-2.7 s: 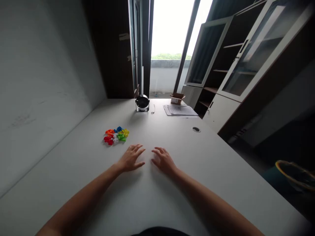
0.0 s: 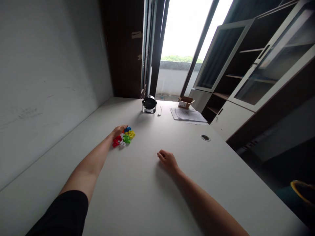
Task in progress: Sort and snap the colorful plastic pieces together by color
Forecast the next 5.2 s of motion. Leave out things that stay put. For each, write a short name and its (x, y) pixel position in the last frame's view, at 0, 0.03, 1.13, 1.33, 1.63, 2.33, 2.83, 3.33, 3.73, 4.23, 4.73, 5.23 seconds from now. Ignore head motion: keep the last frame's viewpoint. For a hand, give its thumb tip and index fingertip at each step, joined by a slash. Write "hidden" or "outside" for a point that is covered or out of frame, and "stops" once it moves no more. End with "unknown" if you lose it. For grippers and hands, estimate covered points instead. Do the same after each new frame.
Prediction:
pile of colorful plastic pieces: (124, 137) (125, 137) (145, 146) (147, 147) (140, 145) stops
left hand: (127, 126)/(129, 127) (128, 126)/(130, 127) (139, 145)/(139, 140) (145, 144)/(145, 138) (152, 150)/(153, 145) (150, 155)/(152, 150) (152, 151)/(152, 153) (153, 151)/(151, 156) (156, 152)/(155, 153) (157, 153)/(156, 151) stops
right hand: (159, 154)/(161, 159) (159, 154)/(161, 160) (162, 157)/(161, 159) (162, 157)/(160, 159) (155, 155)/(156, 150) (164, 153)/(162, 152) (161, 156)/(159, 154) (160, 159)/(158, 156) (161, 159)/(159, 155) (161, 157)/(159, 153) (160, 157)/(158, 153) (159, 156)/(160, 157)

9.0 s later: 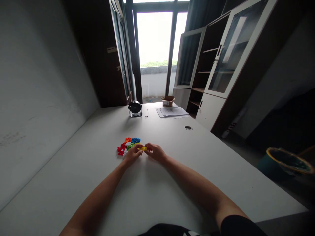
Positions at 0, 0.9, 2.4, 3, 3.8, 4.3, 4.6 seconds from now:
yellow plastic piece: (144, 149) (144, 148) (158, 137) (156, 136) stops
left hand: (143, 151)/(144, 147) (144, 151)/(143, 148) (144, 153)/(145, 152) stops
right hand: (146, 151)/(145, 148) (146, 150)/(145, 149) (157, 142)/(158, 136) (156, 143)/(156, 137) stops

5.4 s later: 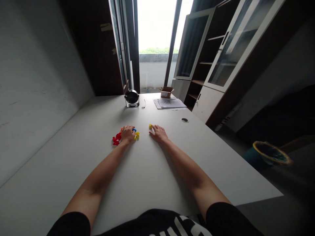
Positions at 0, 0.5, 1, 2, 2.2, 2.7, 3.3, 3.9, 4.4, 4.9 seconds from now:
blue plastic piece: (134, 130) (134, 132) (143, 132) (147, 138) (147, 139) (147, 138) stops
left hand: (135, 131)/(136, 129) (134, 134)/(136, 131) (142, 135)/(144, 130) (147, 140)/(147, 136) (147, 140)/(147, 137) (147, 140)/(147, 134) (147, 138)/(147, 135) stops
right hand: (150, 132)/(152, 126) (150, 134)/(151, 125) (152, 132)/(151, 129) (150, 136)/(149, 136) (149, 138)/(150, 139) (149, 138)/(150, 137) (149, 138)/(148, 136) (149, 138)/(150, 136) (149, 138)/(149, 136) (149, 138)/(148, 134)

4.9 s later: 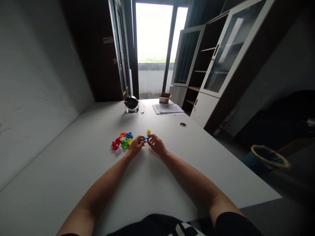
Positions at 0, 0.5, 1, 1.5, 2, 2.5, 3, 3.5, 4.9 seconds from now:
blue plastic piece: (146, 140) (145, 141) (146, 141) (146, 140) (146, 140) (146, 140) (146, 141) (148, 138) (157, 132)
right hand: (148, 142)/(148, 138) (148, 142)/(147, 141) (148, 142)/(148, 141) (148, 142)/(147, 139) (148, 142)/(147, 140) (148, 143)/(147, 140) (148, 142)/(147, 140) (150, 140)/(151, 138) (156, 138)/(157, 136)

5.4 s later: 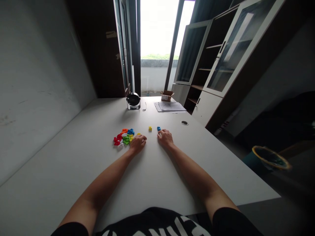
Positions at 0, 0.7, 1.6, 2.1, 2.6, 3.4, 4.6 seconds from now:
orange plastic piece: hidden hidden hidden hidden hidden (121, 132) (142, 135)
left hand: (145, 141)/(147, 141) (144, 140)/(144, 140) (148, 144)/(150, 141) (145, 141)/(144, 137) (125, 131)/(123, 129) (122, 134)/(122, 132) (140, 137)/(142, 132)

